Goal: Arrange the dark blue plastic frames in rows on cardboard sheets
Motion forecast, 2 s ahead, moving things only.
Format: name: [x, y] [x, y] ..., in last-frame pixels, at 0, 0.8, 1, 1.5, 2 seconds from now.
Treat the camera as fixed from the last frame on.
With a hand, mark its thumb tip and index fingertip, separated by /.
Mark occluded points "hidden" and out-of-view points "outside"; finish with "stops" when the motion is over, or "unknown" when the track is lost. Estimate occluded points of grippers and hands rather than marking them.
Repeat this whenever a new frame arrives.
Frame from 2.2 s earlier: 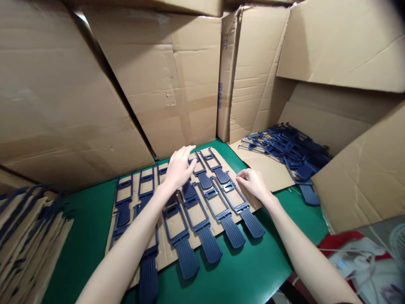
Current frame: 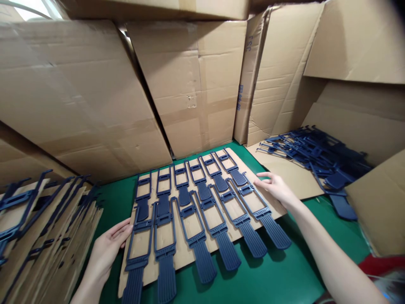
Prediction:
cardboard sheet loaded with rows of blue frames: [197, 211] [194, 213] [193, 213] [192, 212] [190, 215]
left hand: [135, 226]/[132, 220] [134, 229]/[130, 224] [132, 229]/[129, 223] [130, 230]/[127, 224] [127, 229]/[124, 224]
right hand: [254, 181]/[256, 177] [251, 184]/[250, 182] [251, 185]/[251, 183] [251, 188]/[246, 183] [251, 186]/[245, 180]

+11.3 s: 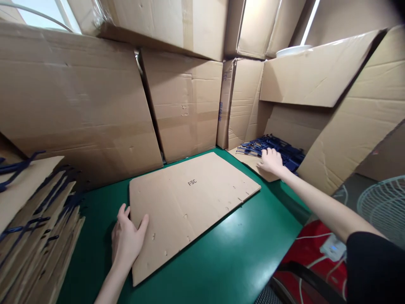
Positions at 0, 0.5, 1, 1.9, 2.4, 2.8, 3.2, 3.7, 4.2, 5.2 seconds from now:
cardboard sheet marked FSC: [190, 196] [192, 194] [194, 194] [206, 201] [216, 198] stops
dark blue plastic frame: hidden hidden hidden [219, 140] [177, 209] [181, 209] [182, 200] [167, 200] [170, 200] [158, 204]
dark blue plastic frame: hidden hidden hidden hidden [239, 166] [239, 166] [239, 166] [239, 166] [239, 164] [215, 174]
left hand: [146, 212]/[124, 203] [144, 214]/[127, 204] [142, 217]/[131, 206] [162, 223]/[150, 209] [155, 220]/[154, 210] [173, 231]/[173, 225] [138, 210]/[147, 210] [169, 222]/[174, 212] [169, 227]/[174, 220] [165, 227]/[174, 216]
right hand: [258, 161]/[262, 153] [267, 158]/[278, 148] unknown

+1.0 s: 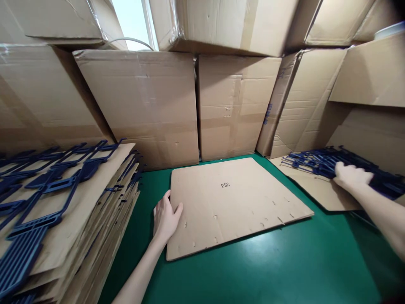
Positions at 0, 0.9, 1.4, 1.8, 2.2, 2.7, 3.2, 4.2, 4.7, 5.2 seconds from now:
cardboard sheet marked FSC: [228, 197] [239, 207] [251, 208] stops
dark blue plastic frame: hidden [265, 146] [209, 206] [212, 207] [215, 199] [202, 195] [204, 196] [193, 196] stops
dark blue plastic frame: hidden hidden [286, 179] [286, 179] [286, 179] [286, 179] [284, 176] [255, 182] [245, 202] [241, 194]
left hand: [178, 203]/[171, 191] [193, 213]/[185, 198] [188, 210]/[188, 200] [203, 225]/[203, 219] [178, 197]/[184, 199] [201, 216]/[207, 208] [200, 220]/[205, 215] [197, 219]/[205, 211] stops

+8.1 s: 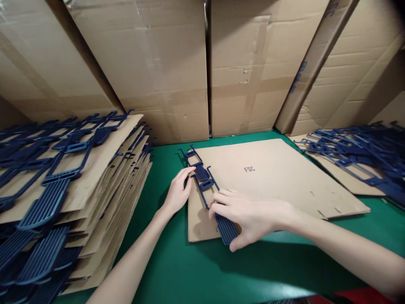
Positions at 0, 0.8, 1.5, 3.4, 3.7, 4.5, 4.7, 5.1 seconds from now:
dark blue plastic frame: [212, 200] [207, 201] [202, 202] [197, 201] stops
dark blue plastic frame: hidden hidden hidden hidden [326, 148] [298, 132] [268, 169] [262, 179]
left hand: [191, 178]/[197, 168] [198, 186]/[207, 179] [199, 188]/[204, 182] [195, 185]/[202, 175] [194, 181]/[201, 171] [187, 175]/[192, 165] [186, 175]/[192, 166] [188, 176]/[195, 169]
right hand: [233, 251]/[217, 221] [222, 208]/[215, 201] [218, 211]/[210, 207] [313, 139]/[326, 130] [308, 151]/[312, 144] [306, 110]/[301, 109] [252, 144]/[250, 145] [246, 160]/[241, 159]

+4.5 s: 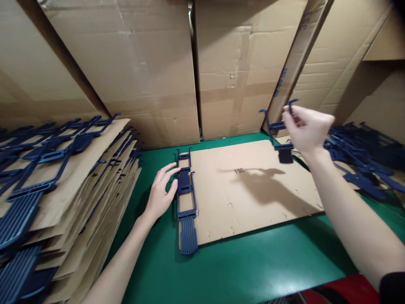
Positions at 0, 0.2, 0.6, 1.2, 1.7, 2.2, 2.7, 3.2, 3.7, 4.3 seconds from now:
dark blue plastic frame: [281, 135] [256, 171] [250, 181] [245, 187] [233, 185] [221, 174] [205, 168] [205, 166] stops
left hand: [177, 181]/[182, 170] [176, 180]/[182, 171] [177, 181]/[185, 174] [187, 189]/[196, 186] [189, 192]/[198, 191] [190, 193]/[199, 193] [192, 193]/[196, 181] stops
right hand: [286, 114]/[283, 113] [240, 147]/[238, 148] [235, 163]/[230, 162] [236, 178]/[235, 178] [232, 198]/[241, 195] [229, 206]/[223, 197] [214, 190]/[208, 186] [213, 185]/[208, 184] stops

